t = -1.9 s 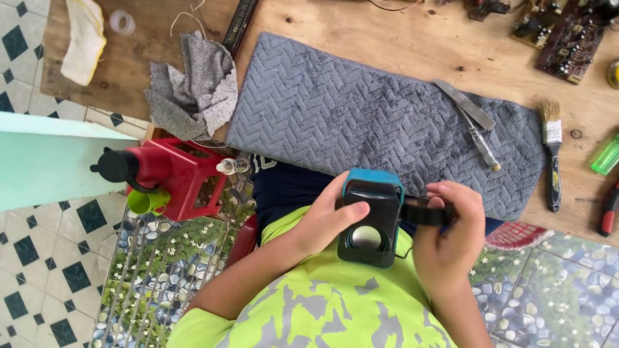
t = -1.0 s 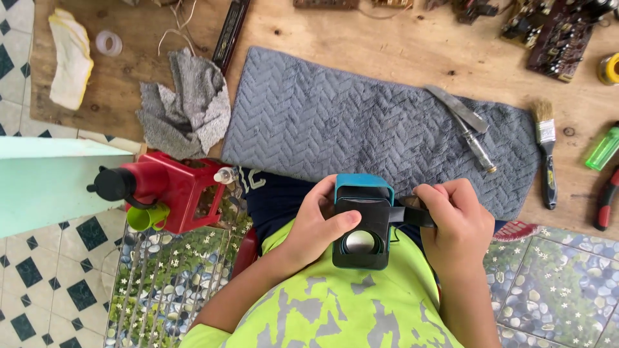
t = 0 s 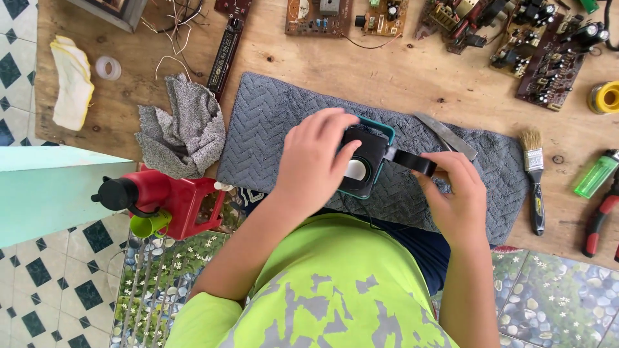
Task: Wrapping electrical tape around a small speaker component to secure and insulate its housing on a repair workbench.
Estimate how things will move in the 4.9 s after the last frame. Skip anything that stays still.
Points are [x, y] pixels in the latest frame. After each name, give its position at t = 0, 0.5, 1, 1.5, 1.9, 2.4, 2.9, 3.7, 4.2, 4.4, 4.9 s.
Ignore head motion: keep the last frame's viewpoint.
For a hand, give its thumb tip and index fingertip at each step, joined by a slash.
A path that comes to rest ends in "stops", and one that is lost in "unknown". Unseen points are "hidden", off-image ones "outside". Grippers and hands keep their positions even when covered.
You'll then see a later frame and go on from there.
small black and teal speaker: [364, 159] [379, 157] [387, 162] [369, 188] [369, 188] [377, 196] [376, 180] [376, 176] stops
black electrical tape roll: [415, 163] [421, 167] [428, 171] [424, 173] [423, 156] [421, 128] [378, 121] [373, 109] stops
left hand: [356, 143]/[354, 118] [373, 135]/[375, 133] [403, 177]/[414, 150] [408, 171]/[420, 159] [407, 165]/[416, 151] [409, 149]/[407, 129] [391, 137]/[379, 136] [389, 121]/[380, 127] [382, 115]/[377, 122] [379, 121]/[383, 113] [379, 124]/[384, 111]
right hand: [420, 169]/[424, 157] [431, 175]/[436, 161] [438, 176]/[446, 165] [433, 182]/[442, 166] [358, 224]/[392, 181] [340, 187]/[395, 164] [387, 201]/[385, 173] [391, 202]/[382, 161] [383, 196]/[364, 165] [385, 197]/[365, 169] [383, 198]/[364, 171]

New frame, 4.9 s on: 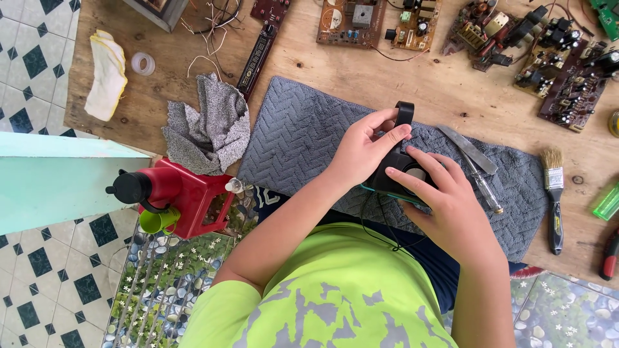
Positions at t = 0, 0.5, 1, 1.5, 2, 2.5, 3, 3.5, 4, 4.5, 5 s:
small black and teal speaker: [399, 176] [411, 172] stops
steel knife blade: [469, 150] [469, 150] [467, 144] [468, 139] [438, 148] [432, 146] [434, 138] [429, 136] [426, 136] [422, 136] [412, 138]
left hand: [408, 128]/[413, 117] [403, 121]/[409, 108] [393, 121]/[408, 108] [392, 120]/[406, 106] [395, 120]/[408, 108] [396, 121]/[408, 109] [395, 120]/[406, 108] [397, 119]/[406, 107] [396, 122]/[396, 108] stops
right hand: [407, 202]/[391, 173] [469, 183]/[471, 165] [470, 161]/[479, 151] [482, 145]/[485, 152] [460, 141]/[445, 147] [466, 146]/[439, 143] [471, 148]/[448, 141] [462, 139]/[443, 137] [465, 135]/[446, 139] [455, 133]/[446, 140] [444, 155]/[426, 140]

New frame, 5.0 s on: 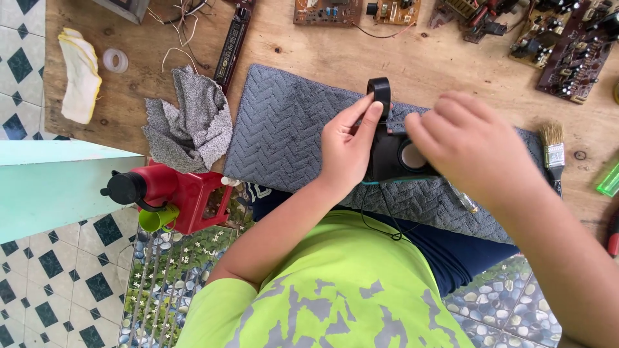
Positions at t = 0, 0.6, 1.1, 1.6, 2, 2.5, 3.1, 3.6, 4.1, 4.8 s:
small black and teal speaker: [399, 158] [399, 158] [392, 163] [388, 162] [386, 163] [391, 170] [388, 168] [381, 165] [387, 166] [442, 158]
black electrical tape roll: [378, 96] [371, 86] [364, 85] [361, 85] [361, 87] [362, 91] [359, 95] [338, 104] [343, 115] [364, 135]
steel knife blade: [401, 123] [469, 121] [482, 119] stops
left hand: [377, 109]/[382, 93] [370, 103]/[376, 84] [363, 100]/[371, 83] [359, 101]/[369, 85] [363, 109]/[367, 91] [362, 104]/[367, 86] [359, 107]/[365, 89] [331, 106]/[340, 96] [328, 120]/[341, 106] [347, 125]/[356, 117]
right hand: [434, 141]/[414, 126] [496, 126]/[492, 129] [378, 163]/[385, 146] [376, 161]/[379, 139] [370, 157]/[378, 143] [383, 191]/[368, 145] [374, 188]/[368, 151] [363, 190]/[373, 148] [382, 205]/[413, 140] [464, 170]/[458, 143]

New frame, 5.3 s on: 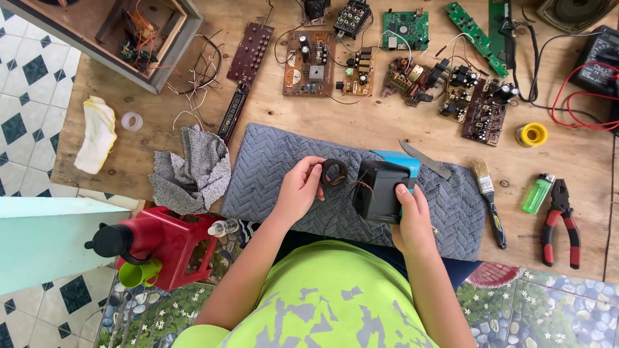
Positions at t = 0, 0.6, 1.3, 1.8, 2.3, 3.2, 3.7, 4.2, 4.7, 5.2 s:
small black and teal speaker: [385, 188] [372, 193] [360, 182] [355, 182] [354, 180] [363, 180] [374, 182] [383, 187] [406, 192] [396, 196]
left hand: [317, 167]/[327, 164] [316, 166]/[326, 163] [318, 162]/[329, 159] [318, 163]/[328, 158] [314, 161]/[325, 157] [355, 208]/[332, 151] [357, 209]/[343, 155] [367, 221]/[351, 158] [370, 207]/[371, 168] [390, 218]/[360, 159]
right hand: [401, 191]/[394, 179] [389, 187]/[376, 187] [364, 206]/[365, 180] [364, 205]/[355, 181] [367, 198]/[360, 178] [360, 218]/[388, 164] [384, 210]/[399, 166] [388, 217]/[398, 178] [421, 190]/[385, 185] [413, 197]/[380, 186]

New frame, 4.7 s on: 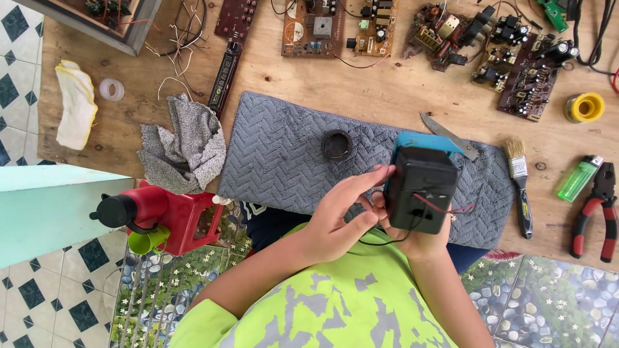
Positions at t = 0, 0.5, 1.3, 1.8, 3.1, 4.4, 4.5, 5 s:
small black and teal speaker: [423, 185] [411, 190] [412, 195] [405, 199] [403, 201] [432, 221] [438, 220] [451, 205]
left hand: [380, 215]/[384, 165] [403, 225]/[371, 148] [395, 232]/[378, 162] [390, 217]/[375, 176] [382, 200]/[389, 179] [392, 238]/[398, 176] [403, 264]/[406, 169] [423, 253]/[413, 234]
right hand: [441, 183]/[398, 175] [431, 187]/[392, 173] [410, 170]/[388, 164] [402, 168]/[381, 162] [399, 188]/[374, 181] [479, 205]/[407, 155] [475, 197]/[410, 148] [485, 181]/[473, 132]

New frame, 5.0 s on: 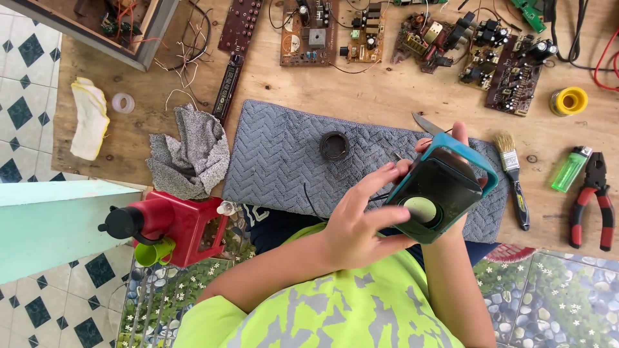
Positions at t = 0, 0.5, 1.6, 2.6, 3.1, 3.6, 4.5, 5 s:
small black and teal speaker: [441, 189] [437, 187] [377, 187] [384, 221] [382, 207] [376, 213] [346, 191] [359, 204]
left hand: [417, 235]/[404, 213] [425, 241]/[424, 222] [350, 187]/[357, 145] [365, 245]/[353, 170] [354, 229]/[341, 149] [320, 188]/[362, 159] [347, 200]/[329, 141] [353, 225]/[352, 169]
right hand: [472, 167]/[459, 123] [492, 180]/[460, 129] [405, 231]/[436, 166] [401, 263]/[431, 221] [379, 257]/[438, 224] [358, 239]/[394, 243] [365, 249]/[382, 186] [369, 237]/[373, 196]

